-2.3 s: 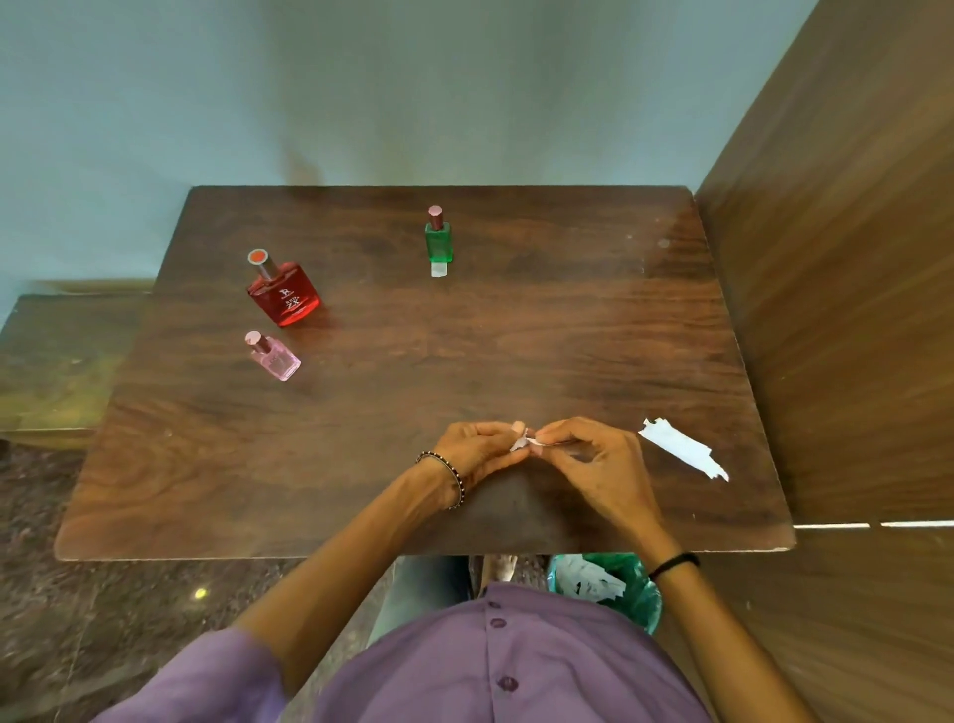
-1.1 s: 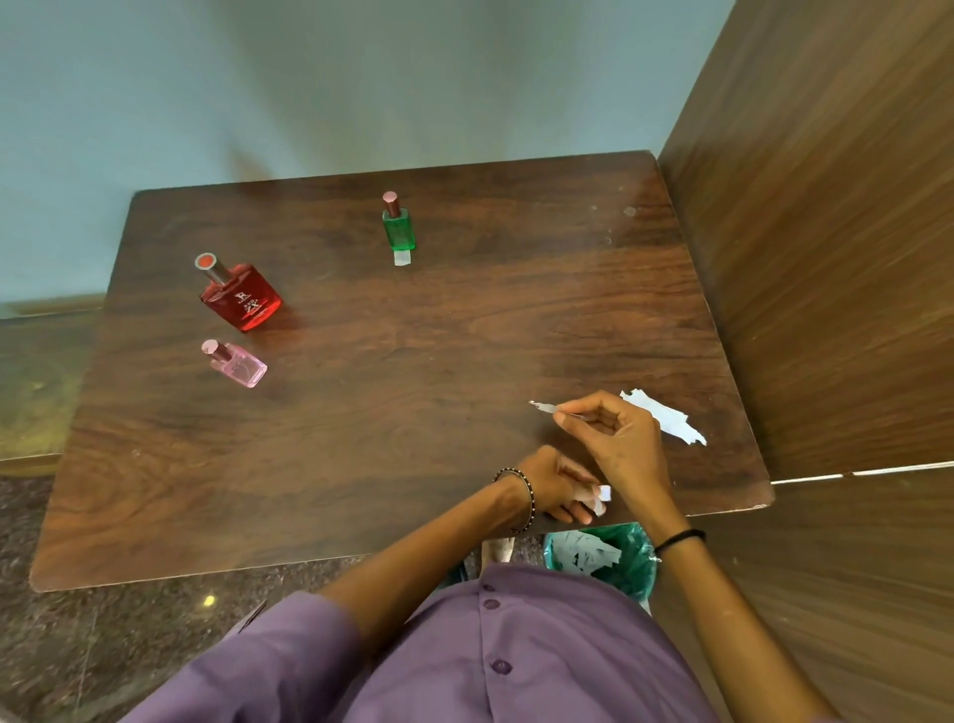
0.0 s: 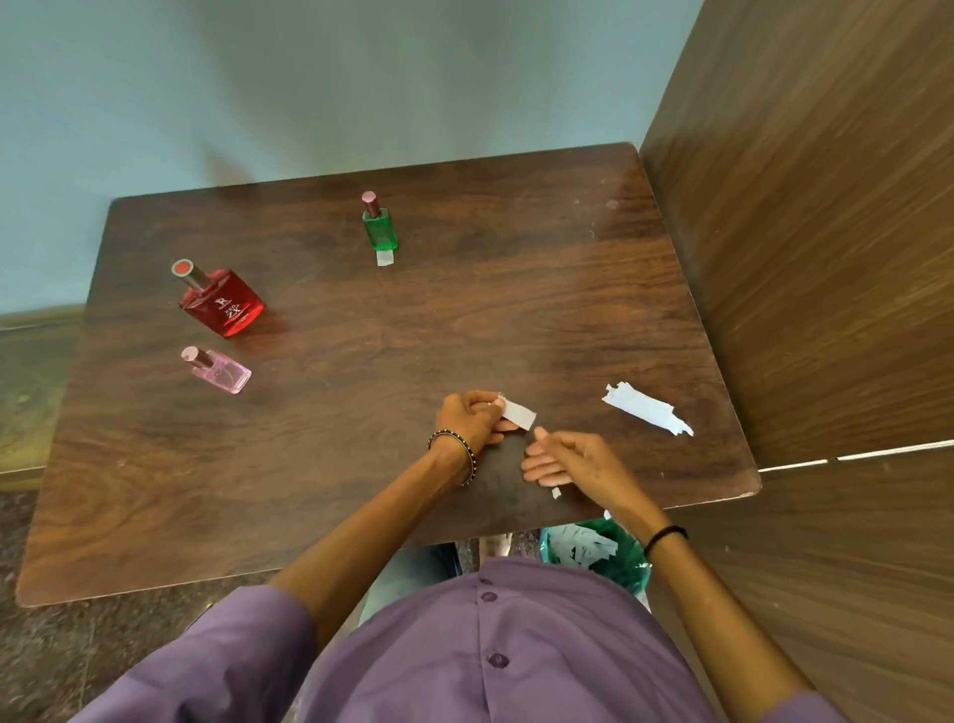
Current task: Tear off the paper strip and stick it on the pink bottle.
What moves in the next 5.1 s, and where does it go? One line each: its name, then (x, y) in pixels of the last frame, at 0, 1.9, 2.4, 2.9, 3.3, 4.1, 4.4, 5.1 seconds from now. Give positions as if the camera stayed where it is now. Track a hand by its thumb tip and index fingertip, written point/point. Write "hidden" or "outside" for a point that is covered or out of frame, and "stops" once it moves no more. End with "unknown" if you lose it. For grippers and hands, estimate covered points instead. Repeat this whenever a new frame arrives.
pink perfume bottle: (224, 373) (224, 373) (271, 355) (443, 359) (472, 378) (516, 374) (505, 370) (500, 372)
pink bottle cap: (195, 356) (195, 356) (253, 322) (413, 318) (449, 334) (458, 317) (462, 326) (464, 331)
short white paper strip: (517, 413) hidden hidden (416, 370) (444, 361) (469, 340) (479, 350) (482, 357)
right hand: (537, 432)/(529, 454) (231, 396)/(215, 348) (272, 363)/(272, 349) (429, 347)/(426, 348) (446, 354)/(445, 365) (490, 359)/(484, 326) (488, 362)/(483, 318) (485, 372)/(481, 328)

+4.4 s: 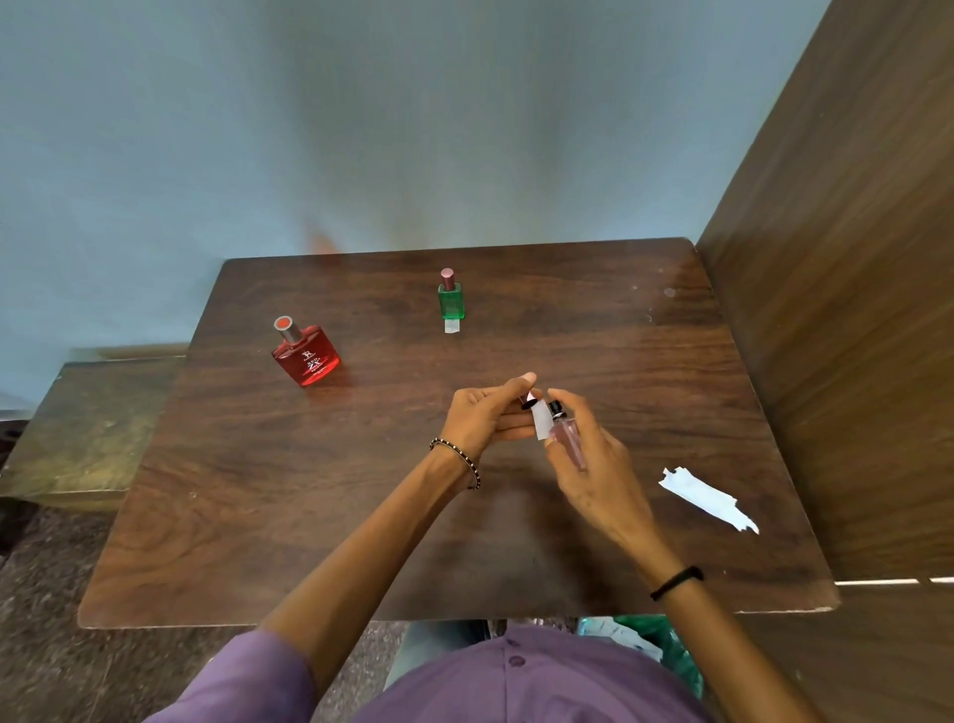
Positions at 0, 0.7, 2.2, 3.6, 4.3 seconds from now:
pink perfume bottle: (568, 443) (561, 444) (554, 401) (519, 287) (516, 292)
pink bottle cap: (529, 397) (531, 401) (542, 354) (522, 263) (518, 270)
short white paper strip: (543, 420) (544, 427) hidden (519, 323) (516, 322)
left hand: (534, 379)/(540, 399) (539, 385)/(543, 406) (522, 351)/(538, 371) (510, 314)/(493, 305) (503, 323)/(491, 311)
right hand: (552, 433)/(549, 390) (547, 443)/(546, 399) (545, 395)/(547, 383) (515, 293)/(516, 277) (530, 310)/(526, 285)

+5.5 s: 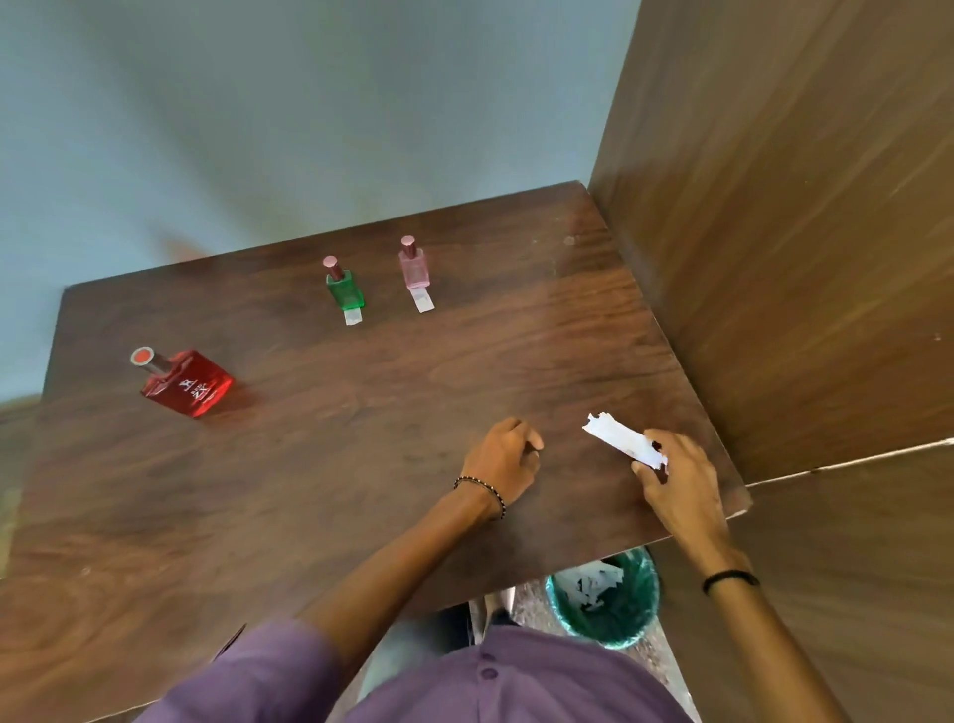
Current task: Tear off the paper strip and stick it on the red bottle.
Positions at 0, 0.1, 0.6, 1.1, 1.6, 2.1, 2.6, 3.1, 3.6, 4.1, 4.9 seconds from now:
long white paper strip: hidden hidden hidden hidden hidden hidden hidden (592, 419) (633, 406) (497, 394) (318, 424)
stack of white paper strips: (626, 441) (618, 440) (590, 445) (583, 448) (585, 439) (582, 438) (584, 440) (584, 442) (584, 429) stops
left hand: (528, 449)/(537, 445) (532, 452)/(541, 448) (560, 474)/(572, 442) (559, 479)/(575, 447) (556, 491)/(567, 448) (558, 483)/(565, 461) (568, 465)/(584, 432) (565, 461)/(578, 438) (564, 458)/(581, 435) (496, 387)/(504, 399) (310, 410)/(297, 404)
right hand: (639, 470)/(646, 440) (635, 471)/(641, 444) (585, 466)/(601, 473) (600, 460)/(595, 472) (591, 454)/(589, 461) (595, 447)/(591, 449) (593, 441)/(594, 438) (611, 422)/(612, 423) (639, 410)/(644, 411) (520, 425)/(506, 412) (268, 390)/(270, 370)

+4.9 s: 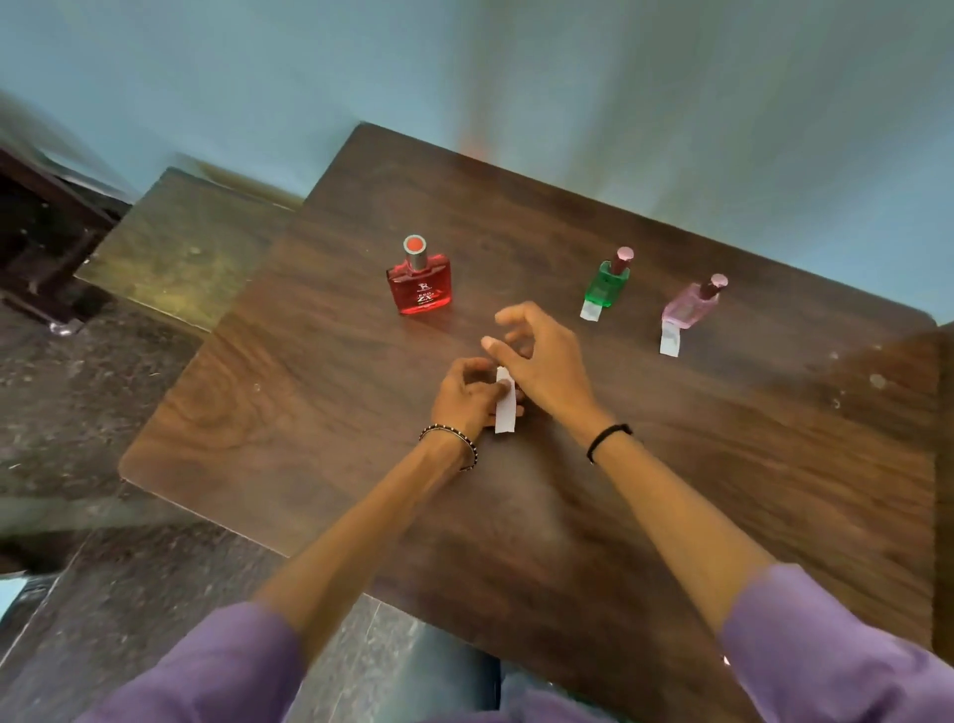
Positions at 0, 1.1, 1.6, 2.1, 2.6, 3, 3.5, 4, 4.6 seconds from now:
red perfume bottle: (420, 285) (588, 453) (643, 525) (703, 520) (714, 563) (748, 630) (785, 570) (750, 536) (782, 563)
silver and red bottle cap: (416, 250) (600, 381) (674, 455) (733, 451) (727, 406) (736, 413) (747, 436) (758, 439) (764, 448)
long white paper strip: (505, 401) (533, 446) (575, 448) (631, 451) (707, 454) (710, 462) (732, 489) (747, 488) (757, 506)
left hand: (507, 384)/(497, 368) (529, 425)/(550, 420) (681, 441)/(667, 475) (756, 446)/(734, 475) (745, 396)/(728, 425) (762, 403)/(732, 417) (780, 420)/(747, 436) (787, 425)/(757, 438) (796, 436)/(771, 450)
right hand: (488, 344)/(498, 324) (578, 437)/(576, 413) (639, 504)/(635, 468) (685, 507)/(715, 486) (720, 544)/(686, 503) (754, 630)/(718, 540) (749, 567)/(801, 492) (711, 535)/(785, 468) (739, 560)/(843, 499)

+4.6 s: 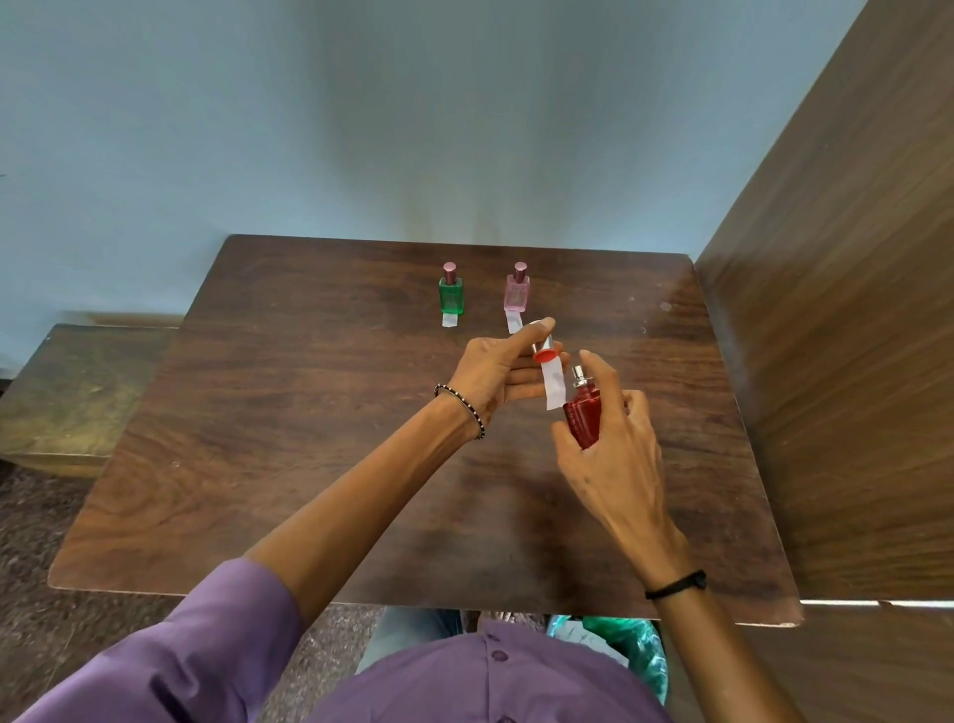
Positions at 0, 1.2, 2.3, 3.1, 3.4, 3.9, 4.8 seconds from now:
red perfume bottle: (584, 416) (585, 431) (610, 343) (584, 280) (579, 283) stops
silver and red bottle cap: (544, 344) (576, 355) (615, 288) (593, 252) stops
long white paper strip: (553, 383) hidden (547, 357) (575, 329) stops
left hand: (550, 326)/(556, 348) (586, 350)/(584, 384) (551, 342)/(560, 335) (576, 318)/(573, 336) (576, 316)/(572, 331) (572, 336)/(575, 358) (589, 466)/(604, 470)
right hand: (555, 423)/(592, 355) (581, 374)/(613, 391) (600, 322)/(627, 318) (575, 278)/(581, 264) (572, 284)/(577, 272) (592, 328)/(613, 313) (641, 498)/(630, 480)

